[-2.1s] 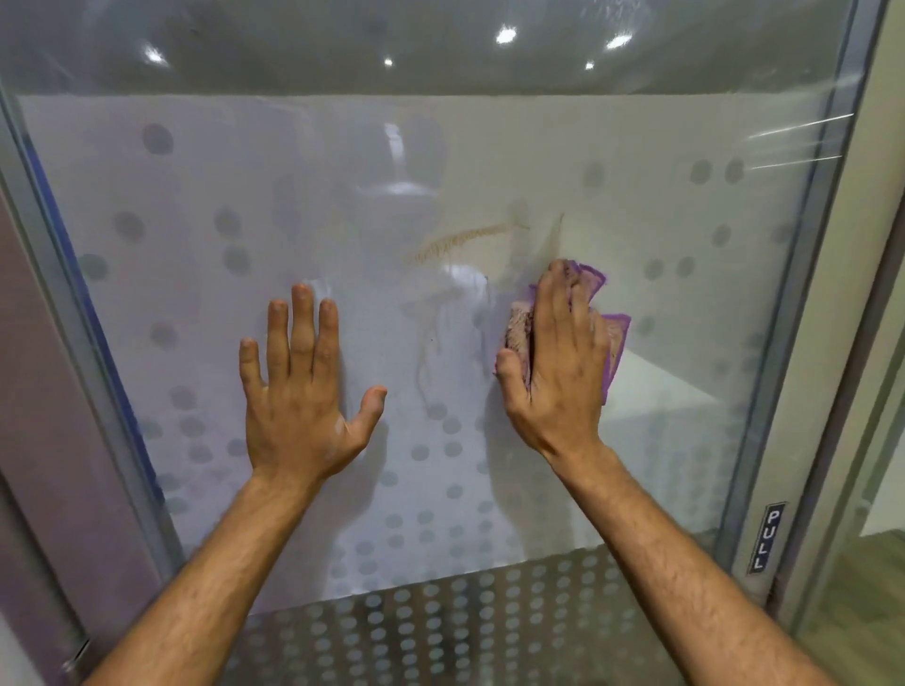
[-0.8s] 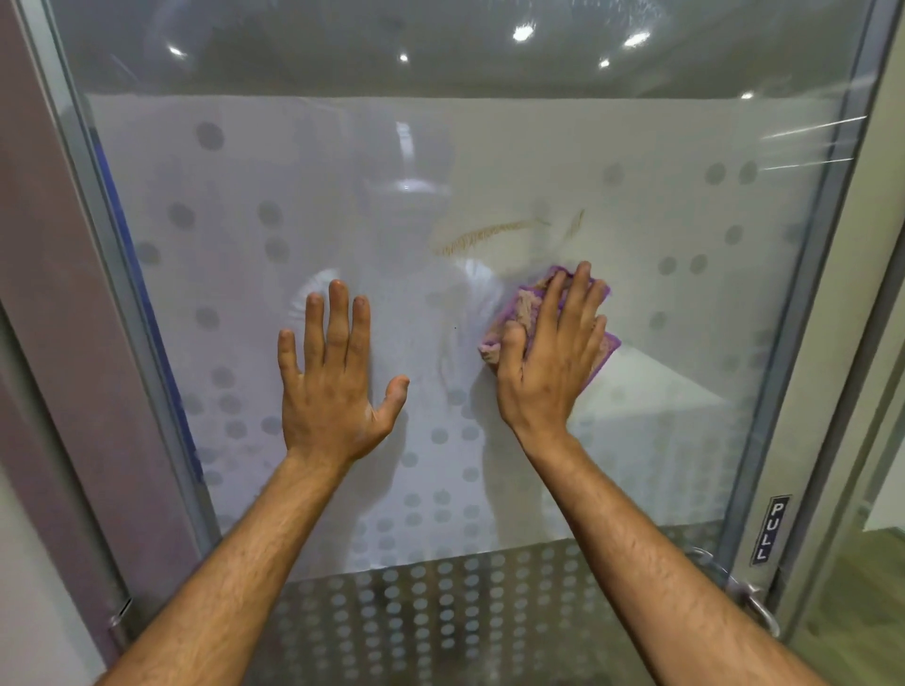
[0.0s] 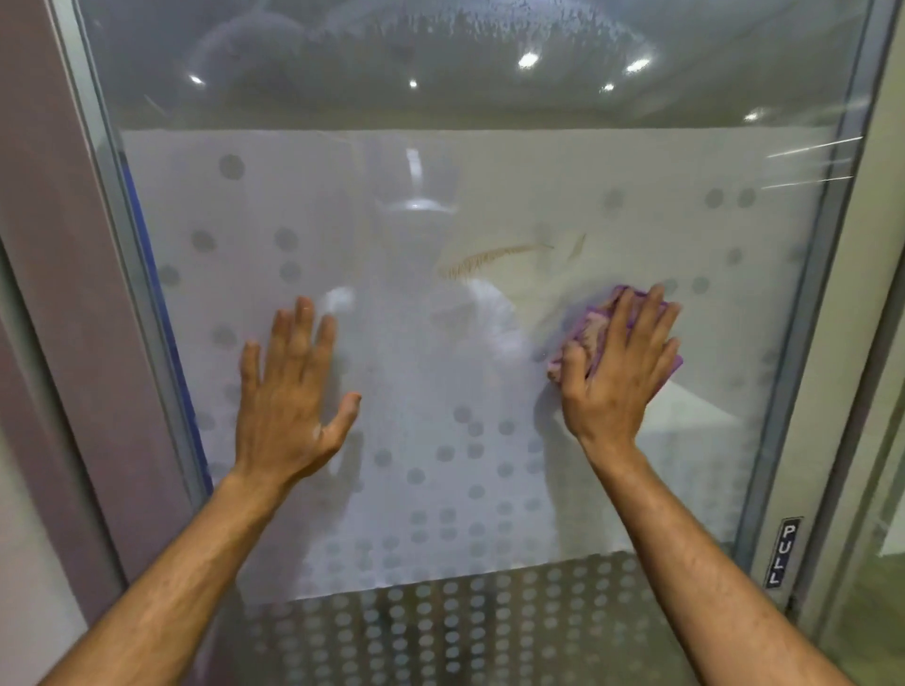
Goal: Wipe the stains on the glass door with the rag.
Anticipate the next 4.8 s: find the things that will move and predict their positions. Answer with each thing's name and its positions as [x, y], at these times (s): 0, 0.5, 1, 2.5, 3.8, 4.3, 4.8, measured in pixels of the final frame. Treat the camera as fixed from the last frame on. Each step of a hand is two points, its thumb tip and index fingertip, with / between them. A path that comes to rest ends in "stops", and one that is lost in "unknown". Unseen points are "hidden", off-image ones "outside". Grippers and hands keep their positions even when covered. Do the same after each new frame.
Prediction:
purple cleaning rag: [614, 344] [566, 248] [456, 376] [307, 386] [649, 452] [609, 520] [464, 472]
left hand: [351, 390]/[317, 313] [352, 389]/[310, 316] [351, 392]/[311, 317] [254, 396]/[211, 306] [397, 399]/[345, 326] [402, 432]/[359, 362] [405, 443]/[364, 377]
right hand: [580, 337]/[639, 288] [514, 244]/[567, 176] [426, 403]/[430, 337] [247, 433]/[253, 375] [602, 458]/[675, 432] [571, 507]/[611, 526] [408, 502]/[435, 442]

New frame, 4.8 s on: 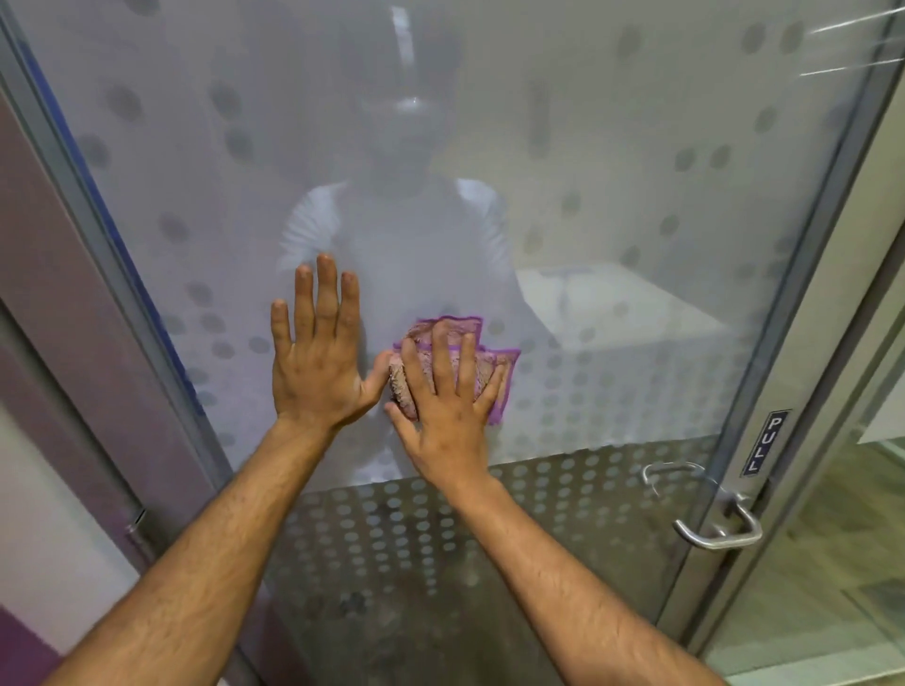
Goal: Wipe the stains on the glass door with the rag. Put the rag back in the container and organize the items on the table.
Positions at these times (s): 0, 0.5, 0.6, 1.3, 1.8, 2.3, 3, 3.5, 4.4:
purple cleaning rag: [452, 371] [536, 455] [550, 461] outside outside hidden hidden hidden hidden
left hand: [389, 342]/[338, 270] [376, 373]/[339, 287] [377, 391]/[347, 305] outside/[481, 635] outside unknown
right hand: [396, 401]/[421, 341] [535, 497]/[491, 461] [553, 507]/[515, 458] outside/[546, 677] outside unknown

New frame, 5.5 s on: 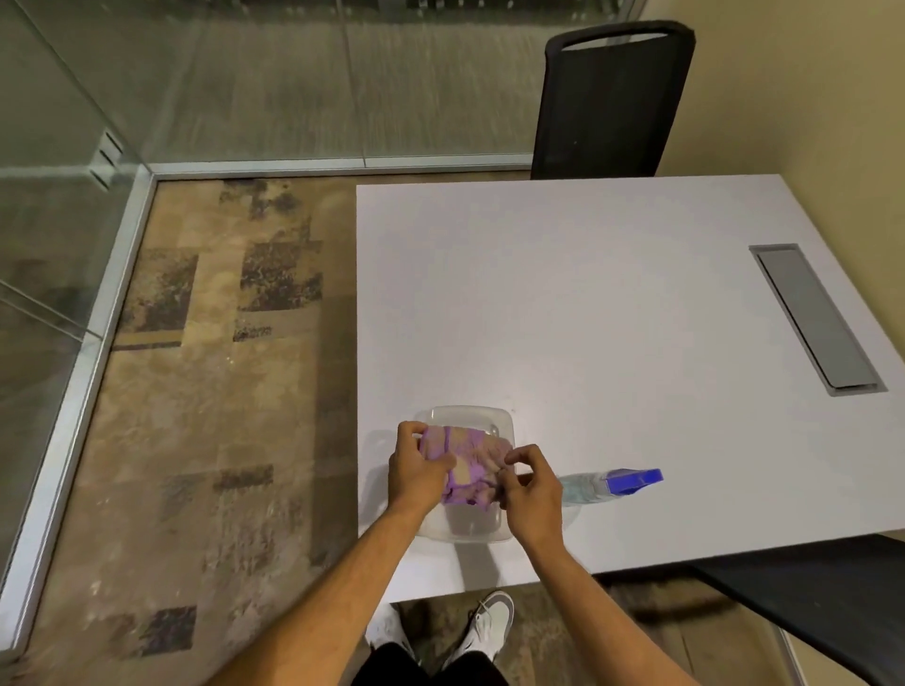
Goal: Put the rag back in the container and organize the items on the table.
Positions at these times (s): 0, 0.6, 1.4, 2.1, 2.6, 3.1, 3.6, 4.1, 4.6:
purple cleaning rag: [465, 464] [463, 439] [468, 447] stops
spray bottle with blue nozzle: [602, 487] [602, 487] [602, 487] [602, 487] [588, 483] [589, 481] [508, 471] [481, 508] [469, 514]
left hand: [450, 460]/[431, 436] [463, 452]/[451, 421] [462, 456]/[453, 427] [556, 501]/[562, 465] [611, 534]/[603, 477] [616, 511]/[606, 478] [532, 509]/[521, 462] [490, 541]/[486, 497] [454, 555]/[461, 499]
right hand: [513, 474]/[508, 467] [481, 443]/[481, 435] [505, 457]/[501, 431] [694, 466]/[686, 447] [660, 470]/[650, 447] [651, 490]/[644, 467] [569, 492]/[558, 468] [516, 525]/[504, 506] [493, 536]/[487, 511]

